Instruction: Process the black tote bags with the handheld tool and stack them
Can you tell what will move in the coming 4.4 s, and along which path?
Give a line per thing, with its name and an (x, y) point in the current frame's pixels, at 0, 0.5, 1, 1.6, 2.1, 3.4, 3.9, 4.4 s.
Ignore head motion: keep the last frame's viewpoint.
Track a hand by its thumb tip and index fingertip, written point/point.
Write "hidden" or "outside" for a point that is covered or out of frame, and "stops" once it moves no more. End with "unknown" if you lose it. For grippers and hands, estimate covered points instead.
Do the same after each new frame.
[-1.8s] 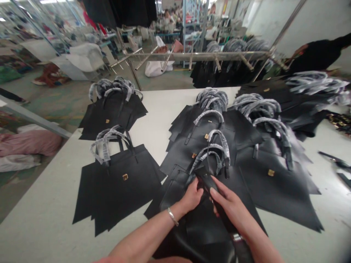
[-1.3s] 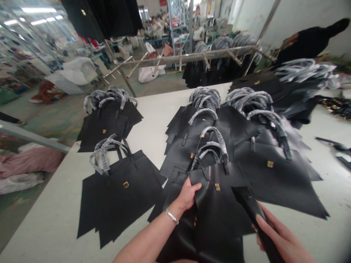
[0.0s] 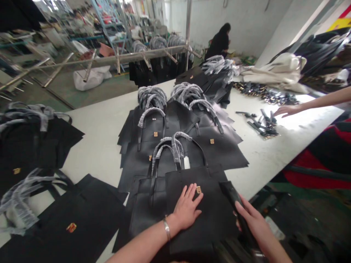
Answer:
black handheld trimmer tool with hose: (239, 212) (227, 201) (217, 195) (196, 201) (196, 199) hidden (193, 212) hidden
black tote bag with gold clasp: (200, 212) (201, 209) (199, 207) (205, 212) (206, 206) (92, 227) (91, 231) (91, 231)
left hand: (202, 212)/(203, 194) (203, 212)/(204, 195) (179, 193)/(179, 180) (176, 185)/(171, 180) (176, 185)/(173, 178) (75, 226)/(71, 218) (173, 220)/(176, 208) (173, 219)/(177, 207)
right hand: (235, 200)/(235, 193) (216, 184)/(217, 179) (211, 193)/(212, 183) (190, 195)/(191, 187) (189, 190)/(190, 183) unknown

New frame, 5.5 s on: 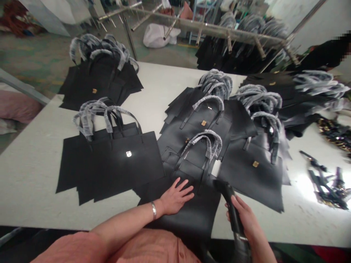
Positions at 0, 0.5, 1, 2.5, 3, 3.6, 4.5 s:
black handheld trimmer tool with hose: (231, 206) (220, 203) hidden hidden (199, 194) (187, 179) (189, 190)
black tote bag with gold clasp: (185, 206) (185, 206) (185, 206) (185, 206) (185, 206) (185, 203) (192, 199)
left hand: (186, 201)/(194, 195) (186, 202)/(194, 195) (186, 200)/(194, 193) (189, 200)/(194, 194) (178, 175)/(175, 165) (177, 179)/(174, 170) (178, 169)/(176, 169)
right hand: (229, 191)/(227, 193) (218, 190)/(218, 184) unknown

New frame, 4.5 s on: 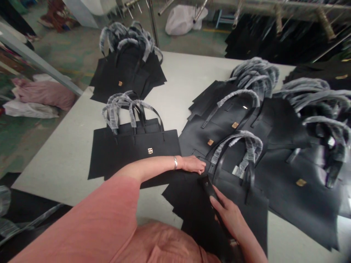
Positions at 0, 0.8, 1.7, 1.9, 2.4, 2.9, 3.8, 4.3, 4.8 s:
black handheld trimmer tool with hose: (215, 203) (212, 194) (224, 185) outside outside outside outside (273, 247) (257, 208)
black tote bag with gold clasp: (225, 219) (222, 221) (224, 213) (235, 224) (237, 225) (286, 248) (232, 214) (231, 213) (228, 211)
left hand: (201, 175)/(199, 175) (196, 192)/(197, 192) (199, 185)/(197, 173) (204, 182)/(200, 165) (207, 183)/(203, 178) (279, 200)/(267, 181) (234, 233)/(243, 227) (237, 235)/(244, 228) (238, 237)/(244, 228)
right hand: (212, 196)/(211, 186) (207, 184)/(208, 177) (228, 184)/(230, 173) (323, 258)/(314, 236) outside outside (280, 260)/(268, 241) (279, 246)/(273, 229) (257, 195)/(251, 187)

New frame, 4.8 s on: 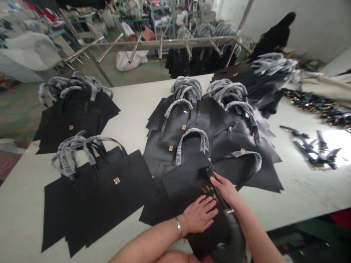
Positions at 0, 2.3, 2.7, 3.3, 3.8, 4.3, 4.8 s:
black handheld trimmer tool with hose: (216, 188) hidden (213, 200) (213, 186) (192, 191) (178, 188) (175, 177)
black tote bag with gold clasp: (202, 203) (193, 191) (114, 192) (104, 196) stops
black tote bag with gold clasp: (162, 197) (162, 197) (162, 197) (162, 197) (182, 206) (194, 203) (200, 203)
left hand: (214, 223)/(218, 211) (186, 178)/(180, 179) (83, 196)/(76, 200) (190, 204)/(191, 190) (195, 212)/(196, 198) (195, 212)/(195, 205) (195, 209)/(194, 203)

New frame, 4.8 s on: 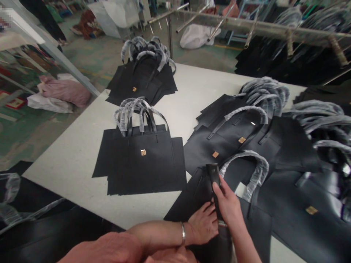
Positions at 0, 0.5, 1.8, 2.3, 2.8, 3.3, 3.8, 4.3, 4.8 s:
black handheld trimmer tool with hose: (217, 190) (220, 216) (216, 214) (217, 207) (219, 210) (219, 199) (216, 209) (210, 203) (208, 197)
black tote bag with gold clasp: (226, 228) (226, 232) (231, 234) (228, 230) stops
left hand: (218, 230)/(218, 222) (200, 195)/(203, 194) (204, 167)/(202, 171) (197, 206)/(202, 203) (198, 206)/(202, 203) (198, 206)/(202, 204) (199, 178)/(201, 177) (202, 173)/(199, 172) (194, 198)/(196, 194)
right hand: (215, 182)/(218, 175) (220, 213)/(220, 203) (216, 209)/(215, 199) (214, 195)/(214, 190) (215, 196)/(215, 191) (216, 189)/(214, 184) (216, 204)/(216, 195) (208, 195)/(208, 188) (207, 185)/(207, 180)

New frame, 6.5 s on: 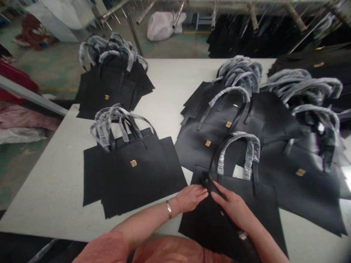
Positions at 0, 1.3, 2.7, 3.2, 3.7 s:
black handheld trimmer tool with hose: (216, 196) outside outside outside outside
black tote bag with gold clasp: (235, 218) (247, 224) (238, 215) (238, 216) (252, 226)
left hand: (201, 199)/(208, 194) (212, 183)/(208, 173) (269, 241)/(267, 239) (270, 247)/(263, 242) (273, 247)/(268, 246)
right hand: (212, 189)/(210, 180) outside outside outside outside

